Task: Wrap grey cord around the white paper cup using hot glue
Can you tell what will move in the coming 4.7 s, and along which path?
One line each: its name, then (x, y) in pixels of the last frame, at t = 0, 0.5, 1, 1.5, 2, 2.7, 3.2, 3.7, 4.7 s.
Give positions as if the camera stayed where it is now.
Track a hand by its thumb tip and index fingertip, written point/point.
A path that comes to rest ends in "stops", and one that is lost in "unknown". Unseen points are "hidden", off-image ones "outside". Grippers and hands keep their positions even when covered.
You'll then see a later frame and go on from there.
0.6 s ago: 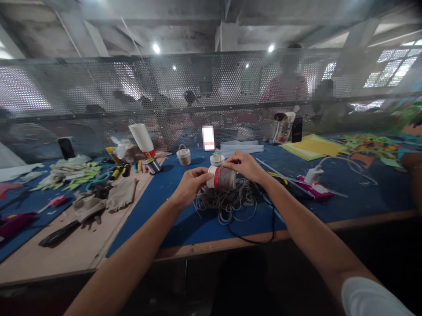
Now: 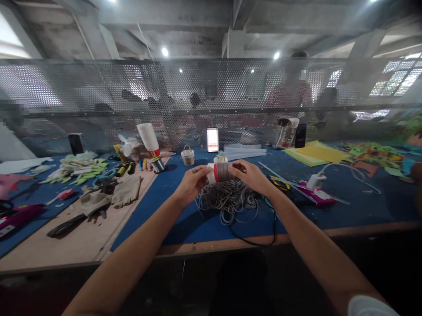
white paper cup with red band, wrapped in grey cord: (219, 173) (220, 173) (221, 173) (219, 176) (219, 182) (209, 163) (210, 162) (212, 164) (213, 164)
blue hot glue gun: hidden hidden hidden hidden hidden (263, 180) (263, 180) (263, 181) (242, 155)
left hand: (212, 168)/(213, 171) (210, 166)/(212, 170) (210, 167)/(213, 169) (212, 171)/(208, 176) (214, 176)/(211, 181) (203, 163)/(203, 167) (205, 165)/(206, 167) (206, 166)/(207, 168) (209, 167)/(209, 169)
right hand: (229, 170)/(230, 167) (232, 170)/(228, 168) (231, 175)/(228, 165) (234, 169)/(229, 165) (233, 177)/(229, 176) (229, 187)/(222, 187) (275, 174)/(277, 179) (257, 181)/(268, 187) (237, 165)/(233, 165)

